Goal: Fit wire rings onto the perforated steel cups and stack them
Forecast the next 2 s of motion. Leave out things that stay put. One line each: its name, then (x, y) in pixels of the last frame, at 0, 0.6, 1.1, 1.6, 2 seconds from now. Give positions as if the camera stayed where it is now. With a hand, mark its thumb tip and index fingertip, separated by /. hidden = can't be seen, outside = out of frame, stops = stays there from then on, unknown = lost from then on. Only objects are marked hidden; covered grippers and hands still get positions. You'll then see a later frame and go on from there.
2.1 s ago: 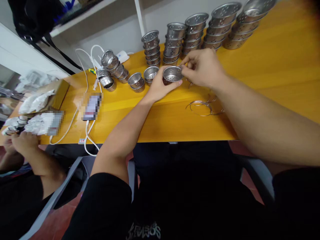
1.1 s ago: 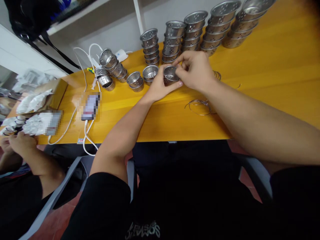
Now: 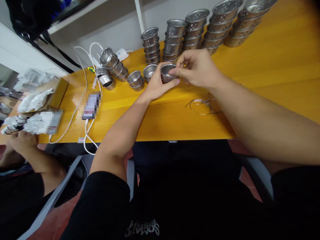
perforated steel cup: (168, 73) (167, 69) (167, 68) (144, 68) (130, 67)
left hand: (178, 82)/(172, 64) (177, 77)/(169, 55) (177, 77)/(170, 52) unknown
right hand: (164, 74)/(177, 71) (172, 72)/(175, 73) (166, 77)/(168, 75) (180, 54)/(176, 56) (178, 58)/(173, 59)

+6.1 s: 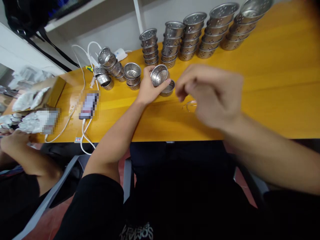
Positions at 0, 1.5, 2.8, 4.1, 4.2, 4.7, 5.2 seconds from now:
perforated steel cup: (159, 75) (163, 69) (164, 69) (160, 66) (159, 66) (157, 69) (158, 69)
thin wire ring: hidden (192, 74) (192, 69) (189, 66) (188, 67) (187, 63) (168, 58)
left hand: (169, 81)/(158, 67) (170, 77)/(163, 59) (169, 76)/(163, 63) (165, 72)/(158, 63) (164, 72)/(158, 63) (162, 72)/(156, 65) (162, 74)/(155, 64)
right hand: (187, 78)/(182, 99) (197, 76)/(194, 75) (190, 66)/(189, 67) (187, 64)/(188, 67) (185, 64)/(188, 68) (182, 67)/(187, 67) (160, 59)/(171, 59)

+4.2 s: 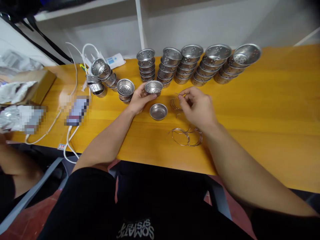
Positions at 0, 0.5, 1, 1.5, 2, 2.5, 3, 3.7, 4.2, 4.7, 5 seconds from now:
thin wire ring: (179, 99) (179, 93) (162, 86) (158, 87) (157, 86) (149, 92) (154, 89) (155, 83) stops
left hand: (157, 97)/(153, 84) (155, 94)/(151, 85) (156, 96)/(151, 83) (158, 99)/(154, 83) (163, 98)/(156, 84) (155, 90)/(154, 87) (151, 85)/(156, 87) (161, 95)/(154, 78) (161, 96)/(154, 78) stops
right hand: (177, 97)/(179, 99) (175, 95)/(179, 95) (154, 86)/(165, 87) (150, 85)/(158, 88) (147, 84)/(157, 84) (151, 97)/(151, 90) (147, 93)/(157, 88) (152, 82)/(153, 83) (157, 83)/(155, 83) (161, 82)/(158, 83) (160, 82)/(157, 84)

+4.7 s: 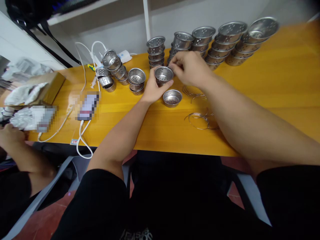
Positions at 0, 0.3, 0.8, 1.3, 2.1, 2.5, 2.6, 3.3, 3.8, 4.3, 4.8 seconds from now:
perforated steel cup: (137, 77) (137, 77) (137, 77) (137, 77) (137, 77) (137, 77) (137, 77) (137, 77) (137, 77) (143, 79) (148, 81)
perforated steel cup: (164, 76) (165, 76) (165, 77) (163, 76) (161, 75) (161, 74) (161, 75) (156, 59) (136, 72) (143, 75) (151, 73)
short stack of steel cups: (138, 89) (138, 89) (138, 89) (138, 89) (138, 89) (138, 89) (138, 89) (138, 89) (138, 89) (145, 92) (148, 88)
left hand: (172, 82)/(162, 68) (171, 84)/(163, 68) (175, 81)/(167, 69) (171, 81)/(165, 70) (169, 80)/(162, 67) (168, 80)/(160, 65) (169, 80)/(161, 65) (165, 74)/(150, 43) (143, 79)/(131, 60) (148, 86)/(140, 65) (153, 93)/(148, 78)
right hand: (172, 67)/(169, 69) (171, 67)/(168, 69) (165, 69)/(165, 70) (171, 75)/(170, 72) (166, 75)/(167, 67) (167, 74)/(167, 76) (165, 81)/(164, 79) (168, 71)/(166, 54) (162, 78)/(162, 72) (155, 89)/(150, 73) (151, 88)/(152, 83)

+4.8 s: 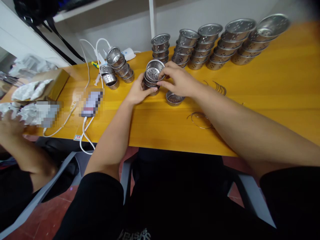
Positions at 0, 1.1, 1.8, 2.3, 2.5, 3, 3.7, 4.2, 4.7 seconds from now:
perforated steel cup: (152, 79) (153, 80) (147, 77) stops
perforated steel cup: (154, 71) (156, 71) (146, 67) stops
perforated steel cup: (174, 99) (174, 99) (174, 99) (174, 99) (175, 95) (171, 88) (167, 83) (167, 83) (171, 87)
thin wire ring: hidden hidden hidden hidden (196, 94) (197, 95) (194, 82) (189, 77) (179, 83)
left hand: (156, 92)/(152, 76) (159, 87)/(154, 75) (153, 81)/(140, 68) (164, 82)/(160, 76) (178, 104)/(172, 84) (171, 98)/(169, 83) (171, 93)/(166, 74) (171, 92)/(167, 74) (173, 96)/(173, 79)
right hand: (155, 86)/(155, 81) (155, 84)/(154, 82) (158, 80)/(156, 61) (177, 57)/(175, 57) (188, 69)/(188, 69) (197, 94)/(201, 93) (196, 78)/(193, 78) (190, 74)/(185, 75) (173, 80)/(176, 81)

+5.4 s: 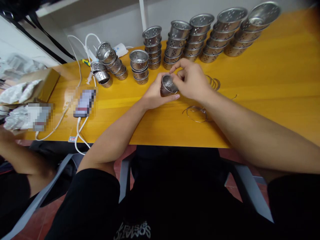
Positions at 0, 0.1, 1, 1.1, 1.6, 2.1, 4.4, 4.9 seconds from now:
perforated steel cup: (169, 85) (169, 85) (165, 82) (165, 82) (163, 81) (161, 80) (128, 52) (128, 52)
left hand: (180, 97)/(172, 75) (179, 96)/(171, 75) (169, 94)/(167, 72) (169, 94)/(167, 73) (169, 92)/(165, 71) (166, 90)/(161, 67) (154, 71)/(153, 55) (154, 71)/(149, 74)
right hand: (163, 75)/(167, 74) (163, 74)/(167, 75) (171, 91)/(173, 83) (171, 91)/(173, 83) (168, 88)/(170, 77) (168, 87)/(166, 73) (169, 82)/(167, 76) (168, 81)/(168, 75)

